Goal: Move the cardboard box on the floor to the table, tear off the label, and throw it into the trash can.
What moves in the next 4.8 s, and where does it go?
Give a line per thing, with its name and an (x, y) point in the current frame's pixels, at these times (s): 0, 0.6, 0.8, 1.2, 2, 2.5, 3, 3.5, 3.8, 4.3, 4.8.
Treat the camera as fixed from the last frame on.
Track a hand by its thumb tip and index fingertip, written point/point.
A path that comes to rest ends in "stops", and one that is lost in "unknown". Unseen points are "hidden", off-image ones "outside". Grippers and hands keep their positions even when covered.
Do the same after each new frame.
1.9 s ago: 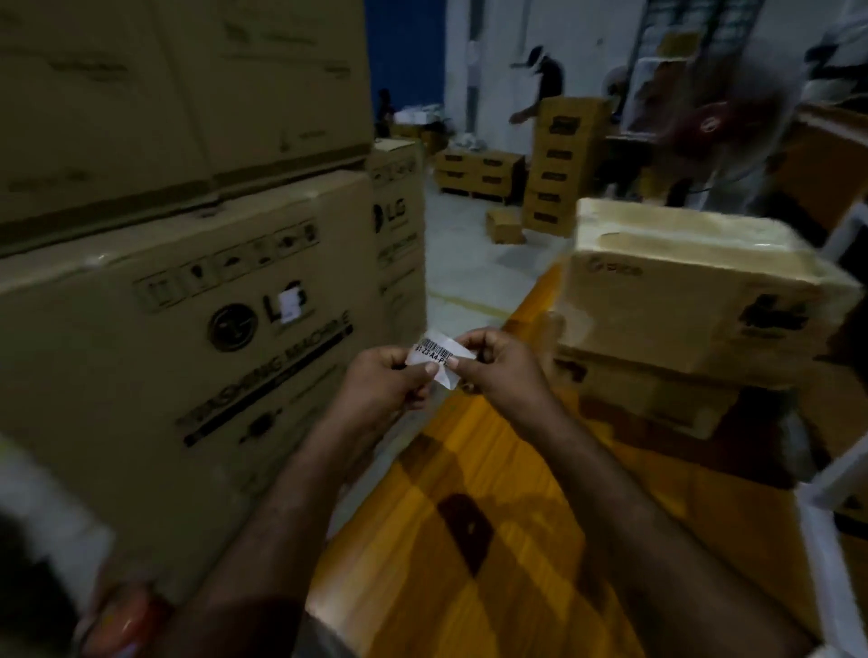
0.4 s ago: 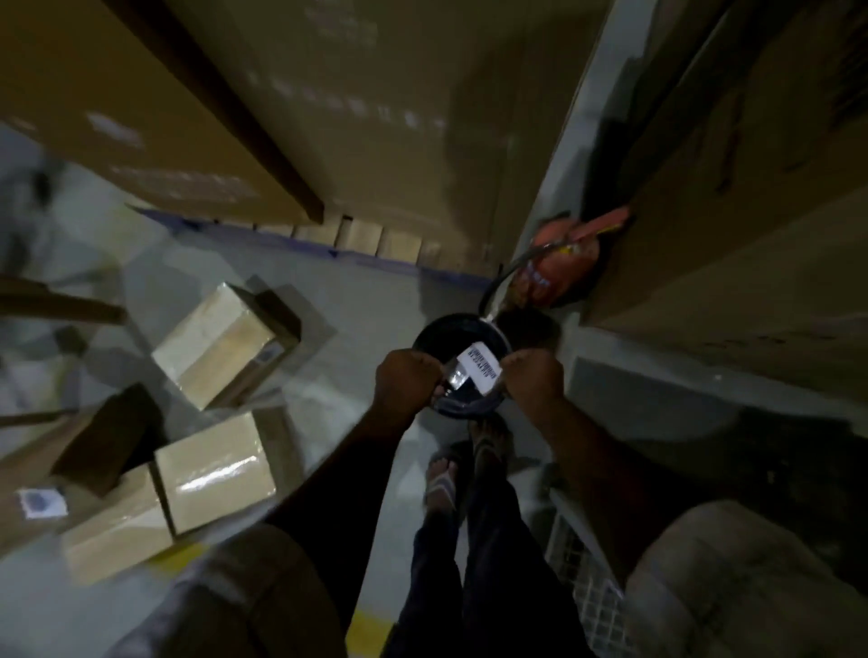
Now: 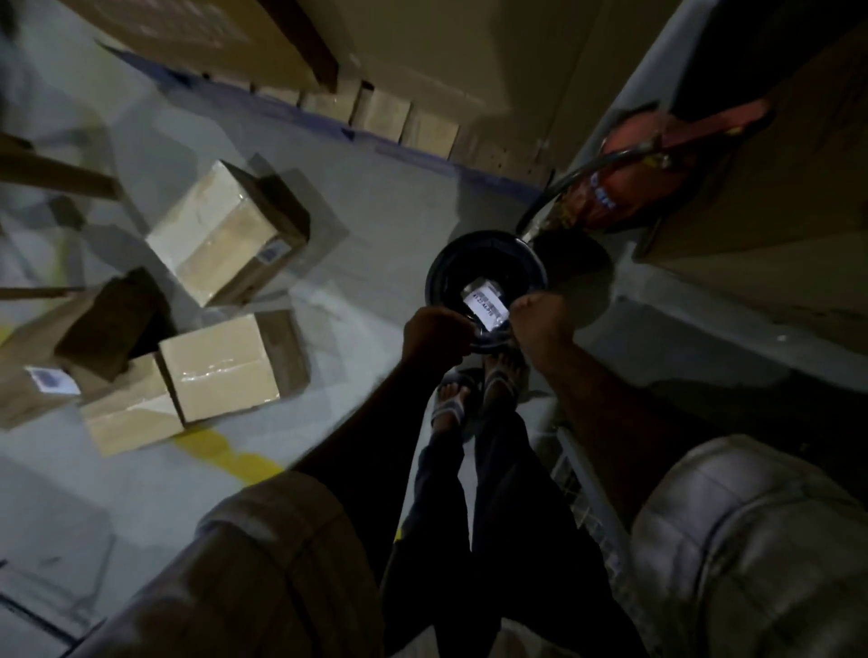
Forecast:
brown PICO cardboard box: (231, 364) (231, 364) (231, 364) (231, 364) (214, 371) (235, 388) (184, 409) outside outside outside hidden

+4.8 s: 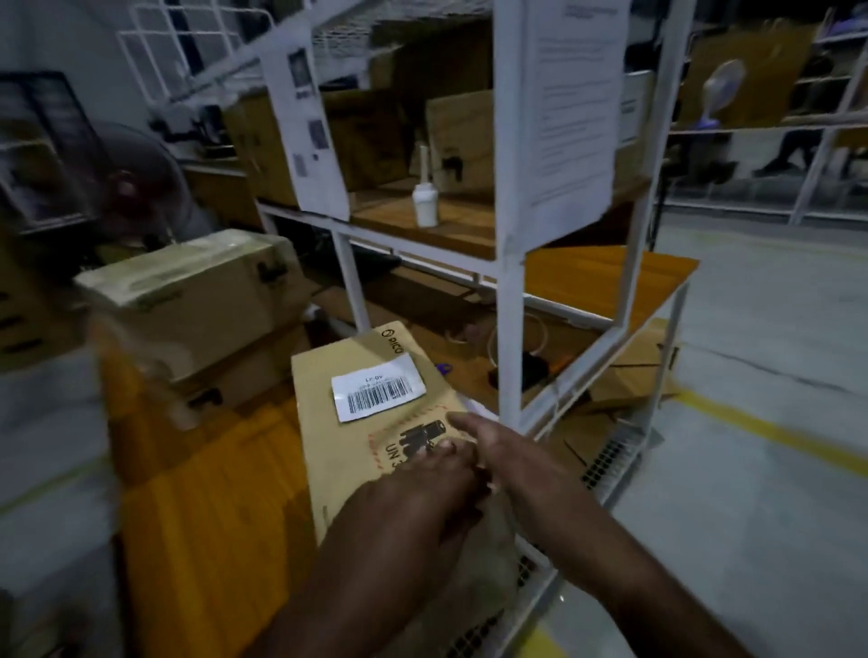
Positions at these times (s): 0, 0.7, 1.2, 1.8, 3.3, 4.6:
brown PICO cardboard box: (400, 468) (363, 396) (361, 409) (338, 407) stops
white barcode label marked 5021: (377, 388) (328, 341) (317, 360) (315, 364) (313, 363) (303, 354)
left hand: (474, 526)/(502, 479) (321, 359)/(302, 346) (305, 356)/(293, 374) (307, 355)/(294, 333) (312, 343)/(309, 331) (287, 369)/(294, 343)
right hand: (480, 423)/(443, 416) (403, 334)/(389, 327) (322, 342)/(333, 334) (309, 349)/(323, 335) (311, 336)/(318, 335) (306, 337)/(309, 327)

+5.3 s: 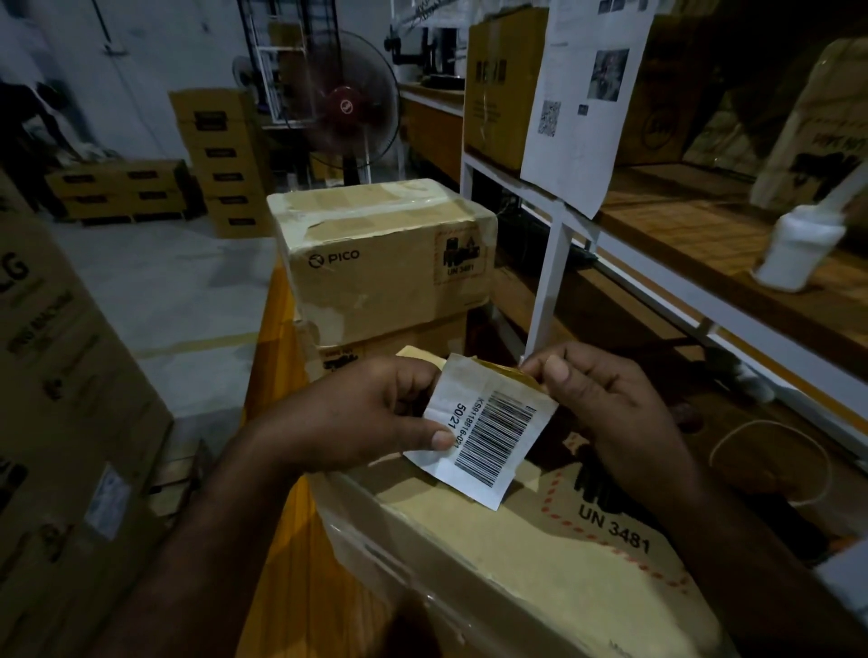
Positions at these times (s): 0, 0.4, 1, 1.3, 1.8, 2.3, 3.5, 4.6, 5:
brown PICO cardboard box: (495, 536) (495, 536) (495, 536) (495, 536) (495, 536) (495, 536) (493, 501) (415, 385) (412, 370)
white barcode label marked 5021: (481, 430) (484, 405) (410, 315) (371, 309) (388, 312) (379, 312) (385, 311) (345, 282) (346, 272)
left hand: (445, 436)/(468, 410) (438, 417)/(454, 392) (402, 338)/(405, 319) (373, 331)/(375, 312) (386, 333)/(388, 314) (378, 333)/(381, 315) (385, 333)/(385, 315) (344, 301)/(338, 290) (343, 292)/(340, 277)
right hand: (543, 358)/(520, 384) (553, 339)/(516, 390) (434, 433)/(456, 434) (458, 460)/(475, 459) (441, 459)/(460, 454) (449, 471)/(466, 467) (410, 439)/(429, 437) (403, 376)/(405, 348) (404, 358)/(413, 324)

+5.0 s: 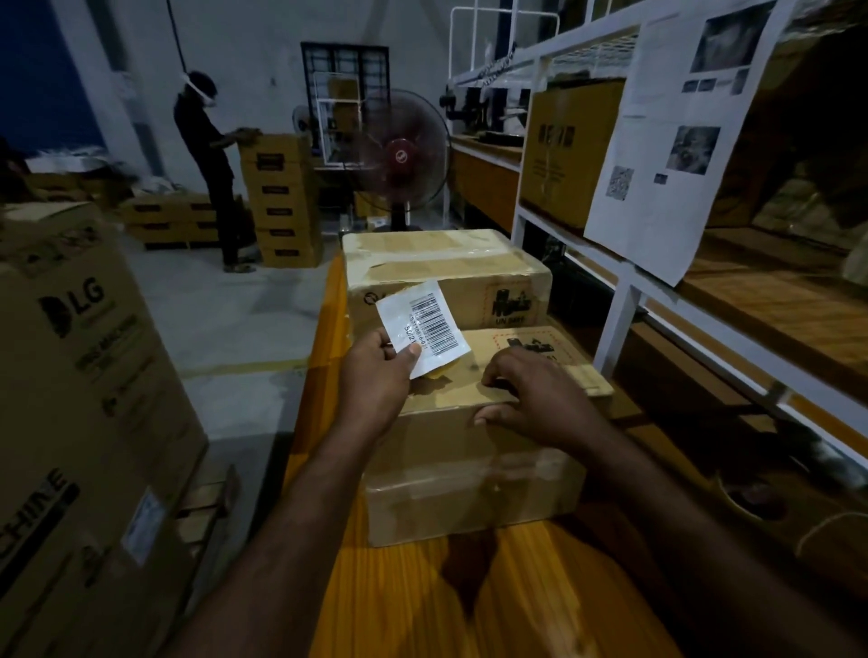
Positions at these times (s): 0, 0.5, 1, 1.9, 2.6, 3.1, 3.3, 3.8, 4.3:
brown PICO cardboard box: (481, 431) (477, 409) (466, 413) stops
white barcode label marked 5021: (423, 328) (426, 312) (410, 360) outside hidden outside outside outside hidden
left hand: (415, 346)/(411, 331) (411, 333)/(411, 313) (392, 398)/(389, 367) unknown
right hand: (472, 418)/(481, 382) (460, 395)/(475, 366) (423, 357)/(417, 354) outside unknown

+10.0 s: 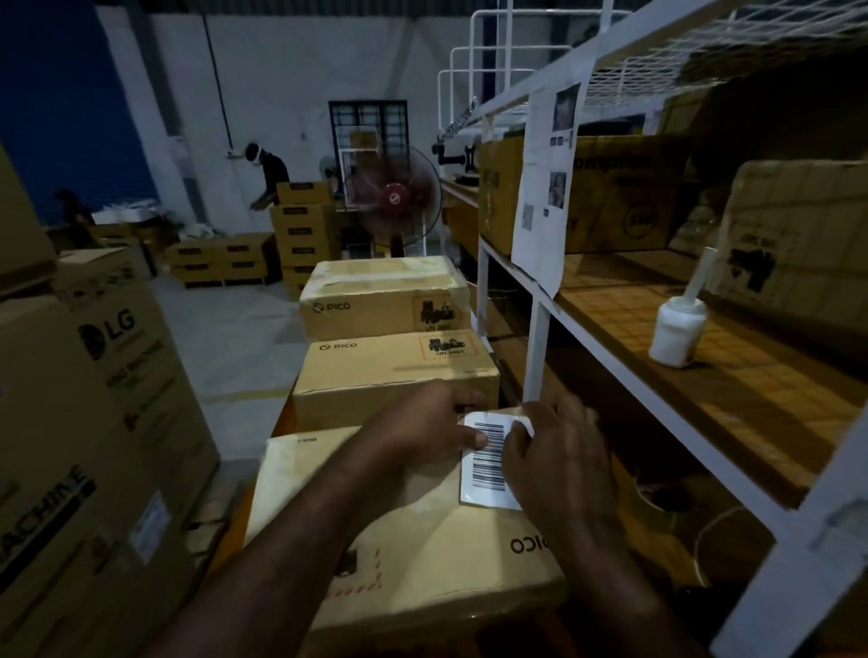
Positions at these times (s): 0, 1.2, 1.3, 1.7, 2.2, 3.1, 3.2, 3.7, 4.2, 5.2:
taped white barcode label: (492, 460) (495, 454) (494, 453) (494, 453) (491, 450) (488, 449) (487, 449) (492, 451) (484, 441) (483, 431)
left hand: (487, 440)/(493, 413) (473, 418)/(483, 409) (473, 417)/(482, 408) (478, 402)/(476, 410) (477, 392)/(477, 408) (474, 383)/(476, 395) (474, 382)/(474, 395) (477, 430)/(485, 415) (469, 429)/(481, 402) (466, 432)/(477, 411)
right hand: (517, 427)/(527, 414) (516, 415)/(530, 373) (514, 419)/(517, 378) (514, 407)/(517, 390) (502, 408)/(526, 377) (490, 414)/(500, 410) (489, 414)/(497, 414) (499, 415)/(502, 402) (492, 422)/(499, 426) (481, 433)/(496, 428)

